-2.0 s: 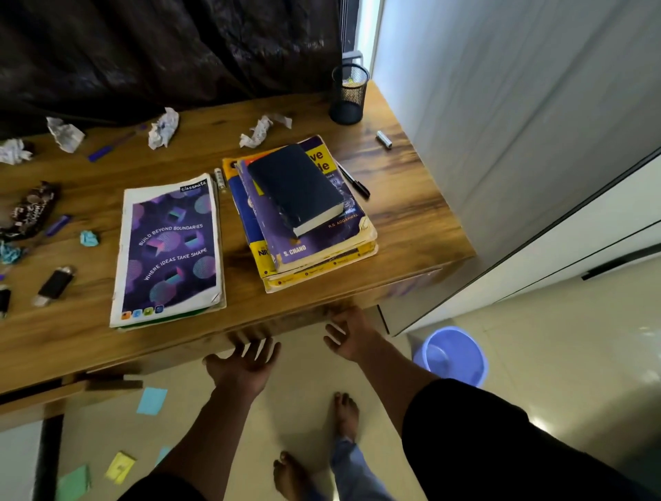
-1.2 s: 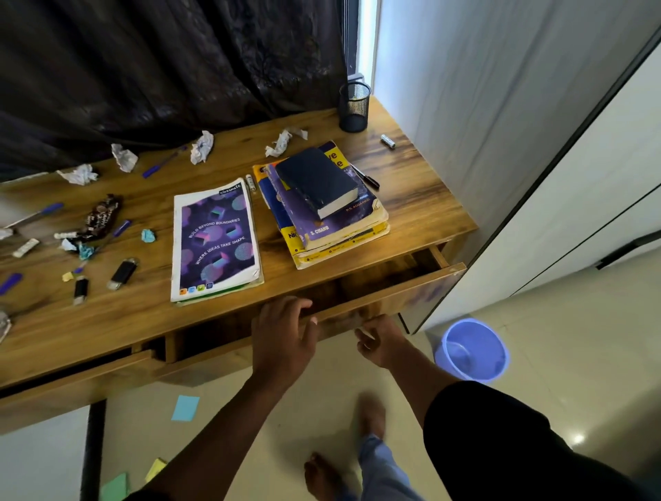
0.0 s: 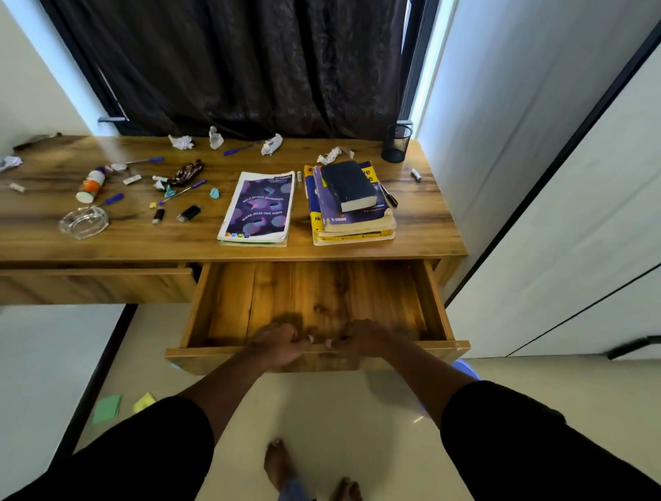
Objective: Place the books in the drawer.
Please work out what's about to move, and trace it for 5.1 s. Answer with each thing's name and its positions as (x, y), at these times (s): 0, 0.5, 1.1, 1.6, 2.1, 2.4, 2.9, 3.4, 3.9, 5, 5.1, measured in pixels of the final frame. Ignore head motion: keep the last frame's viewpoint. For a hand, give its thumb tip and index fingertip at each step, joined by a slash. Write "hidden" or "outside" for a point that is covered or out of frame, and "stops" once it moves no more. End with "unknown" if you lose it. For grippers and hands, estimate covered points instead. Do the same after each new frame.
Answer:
wooden desk drawer: (315, 315) (315, 339) (314, 355) (318, 359) stops
purple and white notebooks: (258, 208) (258, 208) (258, 208) (258, 208) (259, 207) (260, 208) (253, 209) (267, 302) (293, 362) (291, 370) (291, 370)
left hand: (313, 337)/(294, 346) (311, 392)/(295, 382) (307, 421)/(298, 432) (261, 290)/(262, 290) (230, 225)/(226, 225) (234, 214)/(229, 218) (222, 239)/(219, 230) (232, 309)/(237, 297) (268, 360)/(266, 351) (305, 239)/(292, 235) (316, 216)/(302, 219)
right hand: (325, 345)/(344, 346) (338, 405)/(349, 400) (341, 421)/(349, 424) (303, 311)/(301, 307) (277, 227)/(285, 223) (278, 225)/(289, 224) (271, 222)/(275, 222) (290, 298)/(287, 280) (323, 361)/(318, 346) (361, 217)/(371, 217) (367, 202)/(385, 201)

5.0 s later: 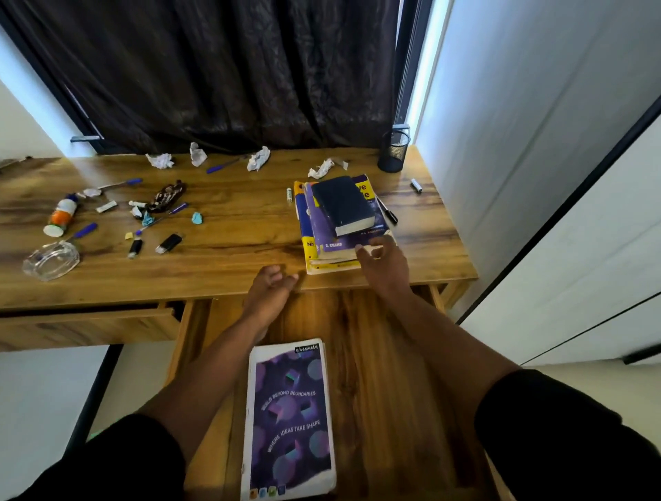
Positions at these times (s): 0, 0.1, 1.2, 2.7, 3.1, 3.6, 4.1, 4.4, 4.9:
stack of textbooks with a dark book on top: (341, 221) (340, 220) (342, 225) (328, 313) (352, 362) (387, 404) (387, 407) (386, 405) (387, 401)
left hand: (296, 274)/(282, 267) (307, 247)/(292, 247) (327, 210)/(325, 222) (314, 306)/(309, 305) (340, 368)/(321, 347) (379, 414)/(357, 397) (379, 410)/(348, 399) (370, 404)/(348, 406) (267, 415)/(237, 396)
right hand: (359, 246)/(369, 244) (364, 228)/(384, 225) (355, 214)/(376, 216) (348, 315)/(351, 312) (379, 378)/(370, 358) (407, 418)/(403, 390) (410, 418)/(411, 392) (398, 413)/(420, 380) (300, 433)/(298, 396)

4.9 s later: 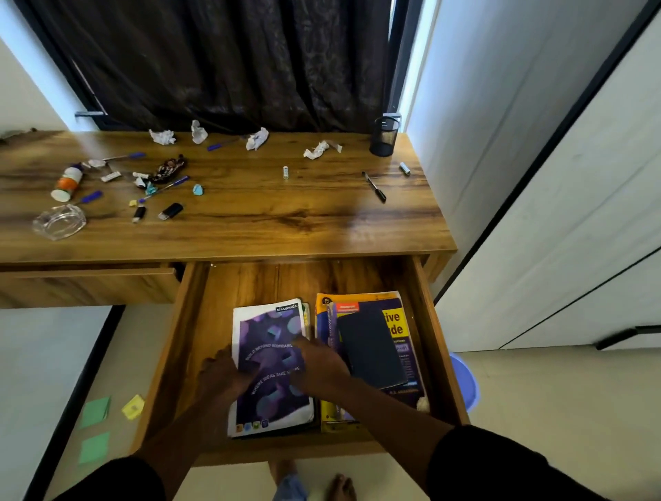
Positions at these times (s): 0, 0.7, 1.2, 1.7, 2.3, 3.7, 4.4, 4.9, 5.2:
wooden desk drawer: (305, 356) (305, 356) (305, 356) (305, 356) (305, 356) (308, 347) (303, 303) (300, 278) (296, 271)
purple and white notebooks: (271, 367) (272, 364) (277, 369) (286, 359) stops
stack of textbooks with a dark book on top: (370, 354) (370, 354) (370, 354) (362, 356) (365, 360) (342, 283) stops
left hand: (260, 363)/(232, 348) (257, 373)/(241, 348) (257, 390)/(242, 356) (339, 348)/(325, 315) (366, 384)/(354, 322) (311, 425)/(297, 335) (310, 337)/(293, 258) (304, 298)/(291, 234) (299, 287)/(291, 236)
right hand: (289, 374)/(289, 345) (278, 396)/(288, 348) (282, 392)/(289, 351) (351, 322)/(360, 296) (371, 347)/(379, 317) (331, 426)/(323, 341) (326, 331)/(338, 263) (324, 296)/(332, 234) (324, 286)/(330, 242)

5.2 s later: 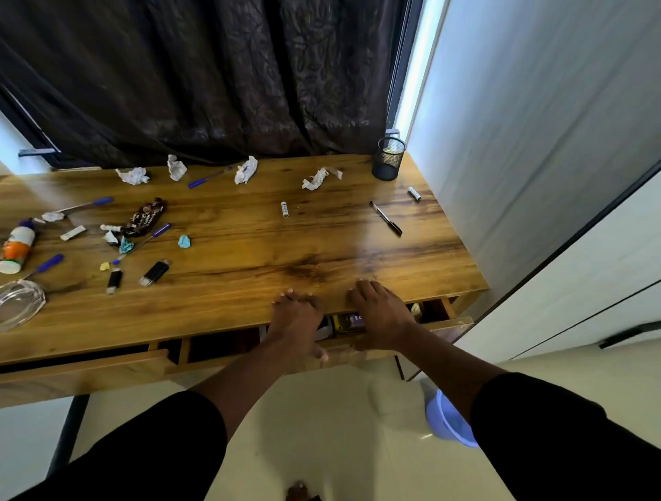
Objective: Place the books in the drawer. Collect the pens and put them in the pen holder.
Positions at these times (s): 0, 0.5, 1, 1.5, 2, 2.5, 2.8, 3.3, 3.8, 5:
wooden desk drawer: (320, 341) (319, 331) (330, 324) (346, 313) hidden hidden hidden hidden hidden hidden
black-capped pen: (386, 218) (386, 218) (386, 218) (385, 216) (362, 208) (287, 241) (233, 240) (124, 263) (94, 245) (134, 225)
blue-capped pen: (145, 242) (145, 242) (145, 242) (145, 242) (145, 242) (145, 242) (145, 242) (150, 237) (137, 210) (131, 214)
blue-capped pen: (209, 178) (209, 178) (209, 178) (209, 178) (209, 178) (209, 178) (209, 178) (209, 178) (209, 178) (191, 178)
left hand: (324, 357)/(305, 293) (314, 321)/(314, 286) (324, 320)/(320, 311) (343, 240)/(331, 250) (322, 204)/(331, 224) (277, 195)/(305, 221) (219, 198)/(248, 218) (109, 226)/(133, 229) (71, 213)/(98, 215) (95, 191)/(131, 195)
right hand: (353, 351)/(351, 296) (344, 323)/(353, 287) (336, 313)/(349, 283) (392, 228)/(397, 215) (372, 216)/(375, 210) (291, 220)/(286, 218) (238, 184)/(226, 182) (168, 224)/(159, 223) (144, 187)/(140, 183) (184, 181)/(177, 175)

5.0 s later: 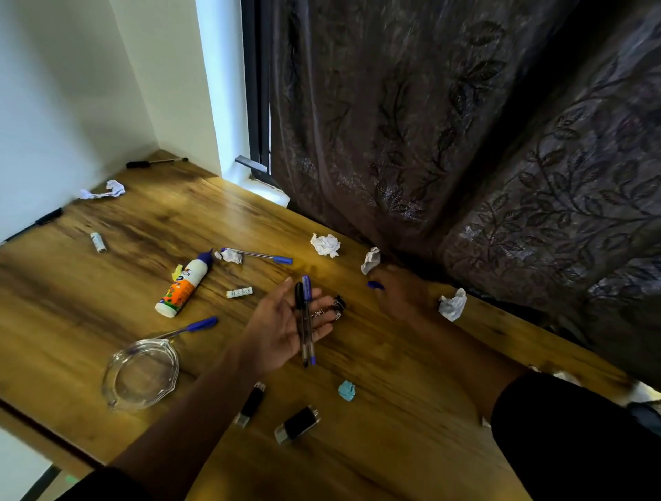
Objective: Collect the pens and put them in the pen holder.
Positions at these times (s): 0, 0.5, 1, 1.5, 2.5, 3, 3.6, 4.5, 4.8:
black-capped pen: (302, 323) (276, 313) hidden hidden hidden hidden hidden hidden hidden
blue-capped pen: (310, 320) (289, 312) (241, 306) (240, 315) hidden hidden hidden hidden hidden
blue-capped pen: (384, 286) (279, 305) (228, 301) (224, 314) hidden hidden hidden hidden hidden
blue-capped pen: (265, 257) (265, 257) (265, 256) (289, 243) (193, 441) (89, 359) (66, 285) hidden hidden
blue-capped pen: (186, 330) (186, 330) (186, 330) (186, 330) (186, 330) (186, 328) (150, 299) (44, 320) (39, 327)
left hand: (292, 281)/(322, 295) (268, 275)/(296, 283) (216, 268)/(241, 283) (207, 273)/(249, 285) (146, 388)/(201, 398) (34, 307)/(90, 312) (17, 239)/(67, 245) outside/(44, 275) outside/(37, 279)
right hand: (375, 287)/(371, 273) (280, 258)/(286, 256) (277, 261)/(285, 254) (292, 232)/(300, 230) (226, 336)/(224, 335) (207, 317)/(211, 310) (164, 255)/(158, 252) (40, 223)/(32, 210) (58, 218)/(46, 213)

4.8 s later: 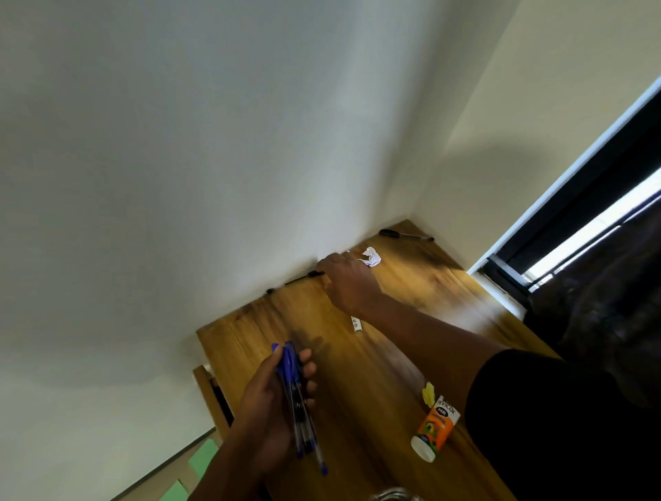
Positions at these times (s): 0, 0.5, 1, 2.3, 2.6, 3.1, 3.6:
blue-capped pen: (308, 410) (322, 389) hidden hidden hidden hidden hidden
black-capped pen: (297, 280) (329, 274) (337, 345) (394, 366) hidden hidden hidden
black-capped pen: (406, 236) (406, 236) (406, 236) (415, 319) (458, 411) outside outside
left hand: (285, 349)/(319, 356) (289, 330)/(328, 339) (317, 314)/(348, 327) (375, 325)/(405, 345) (480, 366)/(512, 402) outside outside
right hand: (330, 281)/(320, 271) (344, 264)/(343, 256) (348, 276)/(345, 276) (424, 329)/(423, 311) (471, 430)/(460, 409) outside outside

